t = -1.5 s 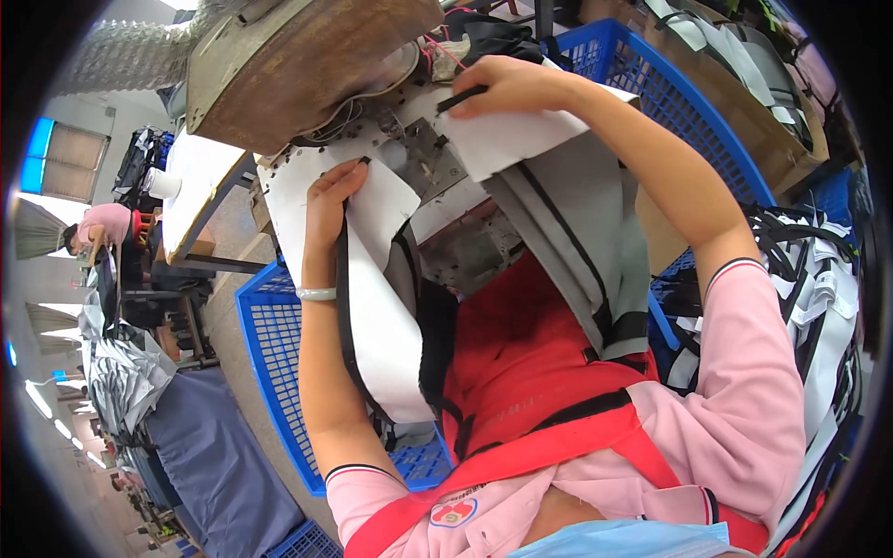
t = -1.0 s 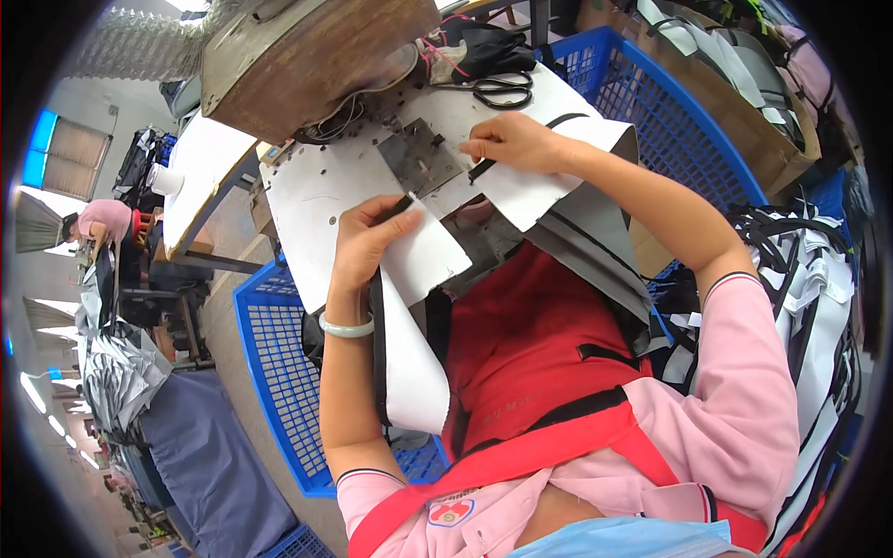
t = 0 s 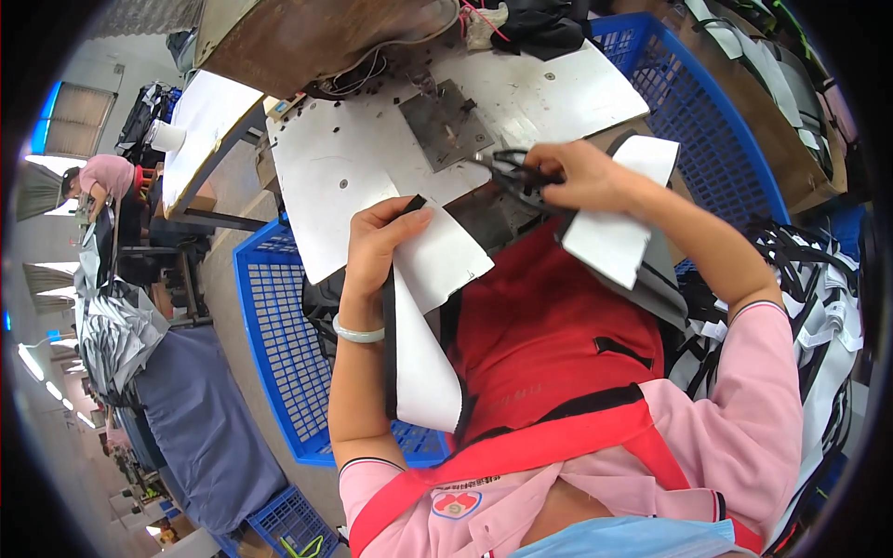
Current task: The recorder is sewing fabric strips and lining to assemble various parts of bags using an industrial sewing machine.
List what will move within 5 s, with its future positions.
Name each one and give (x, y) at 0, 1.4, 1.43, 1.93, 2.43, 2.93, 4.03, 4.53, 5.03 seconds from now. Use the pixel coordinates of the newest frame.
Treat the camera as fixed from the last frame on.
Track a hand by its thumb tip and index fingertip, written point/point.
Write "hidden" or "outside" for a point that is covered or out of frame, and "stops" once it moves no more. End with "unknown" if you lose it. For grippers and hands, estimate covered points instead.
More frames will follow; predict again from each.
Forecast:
black-handled scissors: (513, 173) (489, 250) (489, 250) (485, 213) (550, 73) stops
grey bag panel with white strip: (621, 230) (621, 230) (621, 230) (621, 230) (621, 230) (621, 230) (635, 327) (628, 244) (602, 182)
dark grey bag panel with white strip: (426, 307) (424, 329) (425, 329) (426, 330) (440, 317) (485, 325) (546, 309) (515, 235) (491, 158)
grey mesh bag panel with white strip: hidden hidden hidden hidden hidden (336, 318) (403, 437) (400, 330) (404, 256)
left hand: (424, 216)/(427, 205) (410, 239)/(407, 222) (410, 240)/(407, 223) (408, 240)/(406, 225) (427, 227)/(426, 212) (404, 279)/(418, 262) (496, 323)/(479, 318) (447, 222)/(446, 205) (440, 141)/(439, 141)
right hand: (548, 191)/(539, 171) (512, 285)/(503, 229) (512, 285)/(503, 230) (507, 227)/(509, 194) (531, 123)/(534, 99) (572, 260)/(561, 257) (580, 343)/(583, 320) (544, 203)/(542, 182) (516, 120)/(519, 111)

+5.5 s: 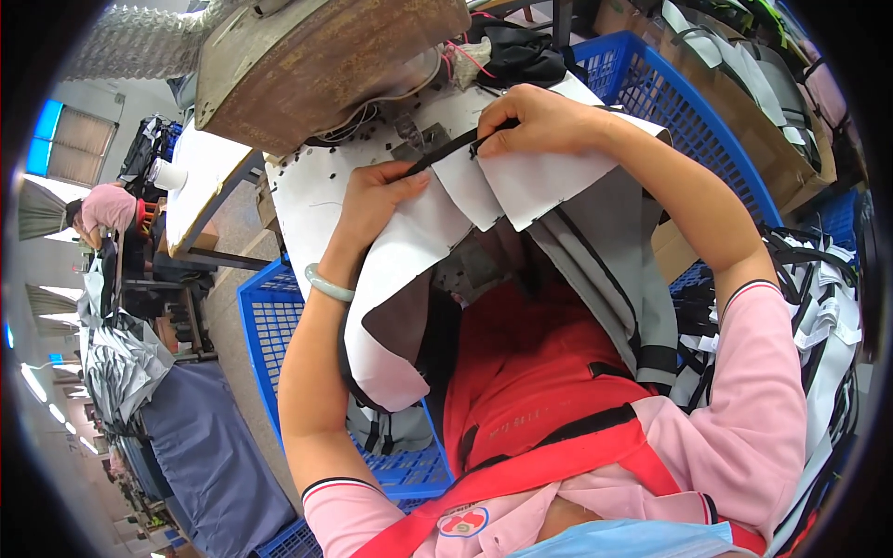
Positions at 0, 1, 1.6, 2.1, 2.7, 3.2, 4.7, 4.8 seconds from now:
grey bag panel with white strip: (575, 209) (671, 255) (747, 4) hidden hidden hidden hidden hidden
dark grey bag panel with white strip: (472, 193) (590, 232) outside hidden hidden hidden hidden hidden
grey mesh bag panel with white strip: (398, 286) (422, 336) (469, 364) (485, 327) (450, 364) (442, 422) (541, 244) (537, 237)
black mesh bag panel with white strip: hidden hidden hidden hidden (333, 345) (376, 310) (422, 299) (420, 296)
left hand: (426, 176)/(426, 175) (422, 256)/(420, 252) (491, 303)/(490, 293) (490, 266)/(487, 258) (375, 318)/(378, 309) (404, 312)/(412, 293) (421, 214)/(428, 203) (418, 203)/(423, 192)
right hand: (488, 153)/(490, 147) (634, 213)/(619, 187) unknown

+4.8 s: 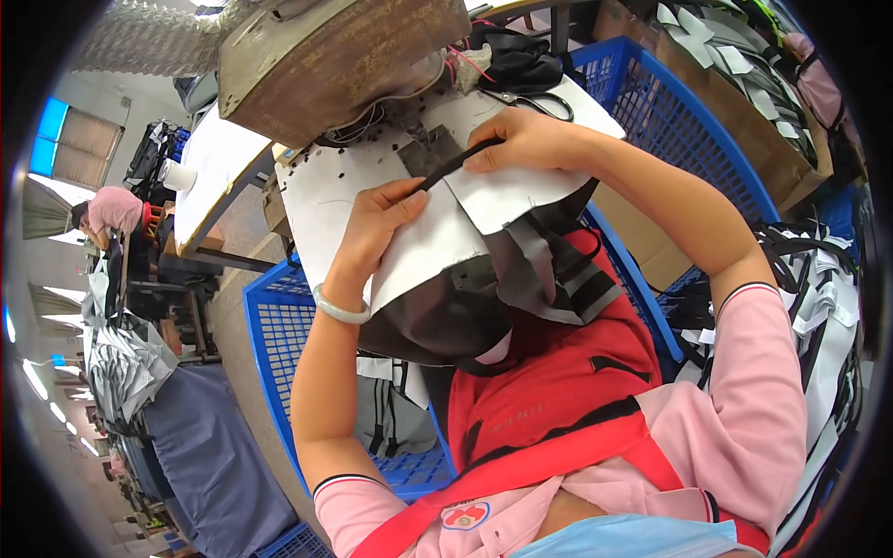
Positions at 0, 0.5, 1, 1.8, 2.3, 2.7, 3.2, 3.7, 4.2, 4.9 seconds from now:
grey mesh bag panel with white strip: (537, 226) (524, 217) (523, 215) (515, 205) (518, 210) (516, 210) (508, 194) (593, 231) (750, 125) hidden
black mesh bag panel with white strip: (426, 286) (423, 264) (425, 260) (418, 261) (414, 265) (415, 267) (407, 262) (433, 310) (456, 330) (470, 321)
left hand: (424, 197)/(429, 188) (418, 179)/(423, 170) (412, 170)/(415, 160) (406, 165)/(409, 154) (404, 167)/(405, 156) (405, 168)/(403, 157) (382, 169)/(385, 160) (423, 242)/(422, 242) (441, 269)/(436, 274) (464, 261)/(465, 256)
right hand: (473, 167)/(479, 168) (463, 150)/(469, 154) (457, 144)/(464, 144) (455, 138)/(459, 132) (458, 136)/(463, 132) (455, 140)/(458, 134) (462, 111)/(467, 104) (575, 192)/(573, 180) unknown

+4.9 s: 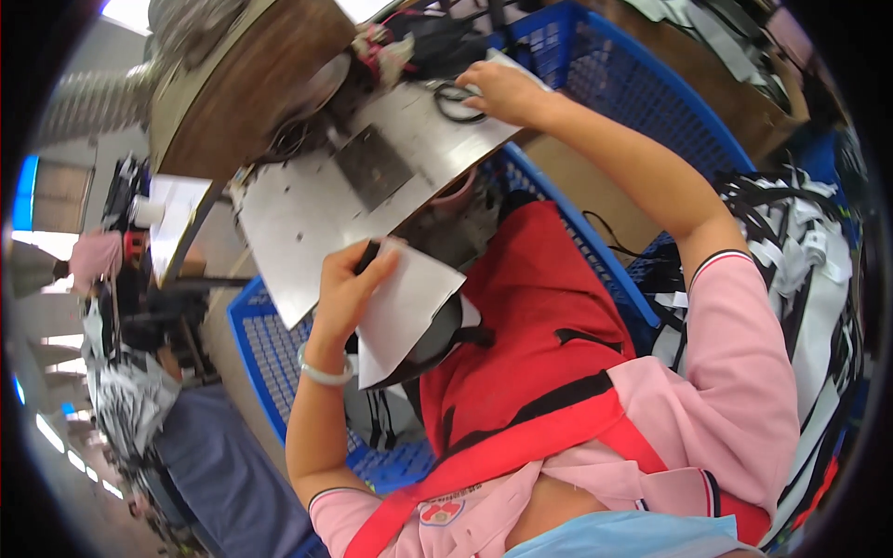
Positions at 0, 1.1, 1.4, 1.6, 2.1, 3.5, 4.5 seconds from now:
black-handled scissors: (456, 100) (445, 267) (453, 268) (451, 271) (450, 128) (439, 284) (458, 111)
black mesh bag panel with white strip: (412, 314) (394, 334) (392, 335) (390, 337) (390, 339) (392, 348) (401, 370)
left hand: (396, 257)/(399, 251) (383, 286)/(388, 283) (385, 284)/(388, 283) (380, 284)/(385, 284) (373, 293)/(378, 277) (374, 307)/(374, 299) (382, 369)/(373, 343)
right hand: (476, 103)/(468, 88) (473, 306)/(455, 245) (477, 309)/(462, 246) (469, 310)/(455, 252) (466, 142)/(461, 109) (455, 332)/(440, 263) (429, 323)/(389, 303)

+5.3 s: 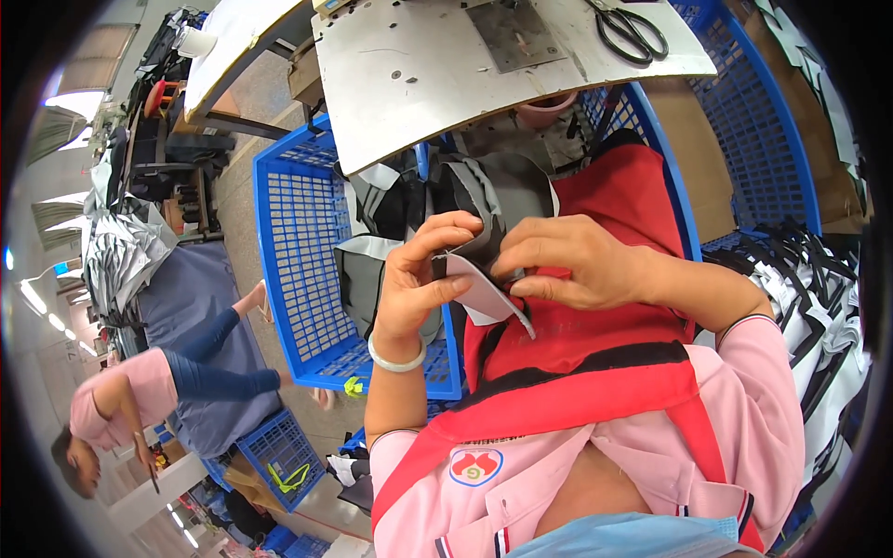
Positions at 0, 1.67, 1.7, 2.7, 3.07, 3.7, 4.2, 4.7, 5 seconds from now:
black mesh bag panel with white strip: (488, 258) (578, 138) (603, 113) (697, 176) (629, 118) (601, 83) (700, 195) (657, 223) (663, 224)
dark grey bag panel with white strip: (384, 195) (393, 196) (397, 196) (527, 202) (488, 156) (471, 126) (477, 210) (496, 238) (499, 230)
left hand: (469, 291)/(468, 241) (429, 189)/(428, 177) (431, 187)/(433, 173) (574, 97)/(582, 97) (521, 43)/(524, 46) (490, 11)/(496, 14) (559, 122)/(539, 131) (554, 145)/(552, 138) (427, 237)/(431, 220)
right hand: (521, 289)/(504, 269) (656, 137)/(650, 83) (705, 110)/(709, 50) (660, 132)/(628, 117) (590, 51)/(574, 50) (552, 14)/(541, 13) (642, 168)/(591, 122) (587, 238)/(584, 221) (617, 248)/(614, 224)

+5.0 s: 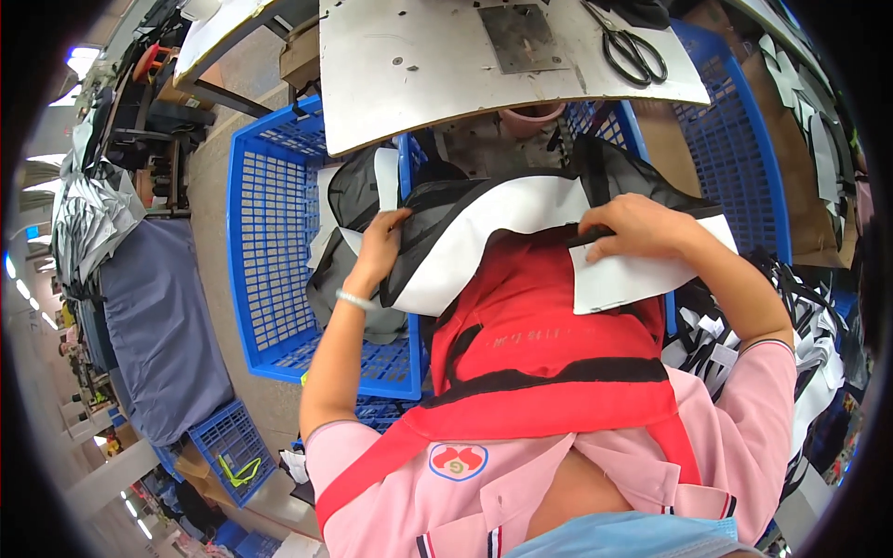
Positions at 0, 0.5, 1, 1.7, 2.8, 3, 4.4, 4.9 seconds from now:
black mesh bag panel with white strip: (642, 237) (638, 243) (612, 272) (652, 318) (665, 137) (664, 131) (734, 210) (831, 150)
dark grey bag panel with white strip: (474, 230) (495, 193) (541, 227) (609, 275) (568, 80) (565, 70) (683, 126) (807, 108)
black-edged bag panel with white strip: (363, 188) (363, 188) (388, 246) (505, 460) (460, 136) (457, 133) (485, 230) (511, 251)
left hand: (400, 230)/(406, 213) (438, 237)/(440, 228) (460, 266)/(484, 250) (563, 345)/(498, 350) (505, 36)/(507, 35) (500, 32)/(502, 32) (507, 172)/(511, 158) (533, 203)/(538, 194)
right hand: (595, 256)/(593, 233) (595, 272)/(604, 252) (594, 268)/(602, 249) (677, 266)/(680, 233) (631, 65)/(626, 56) (631, 64)/(632, 62) (749, 179)/(747, 166) unknown

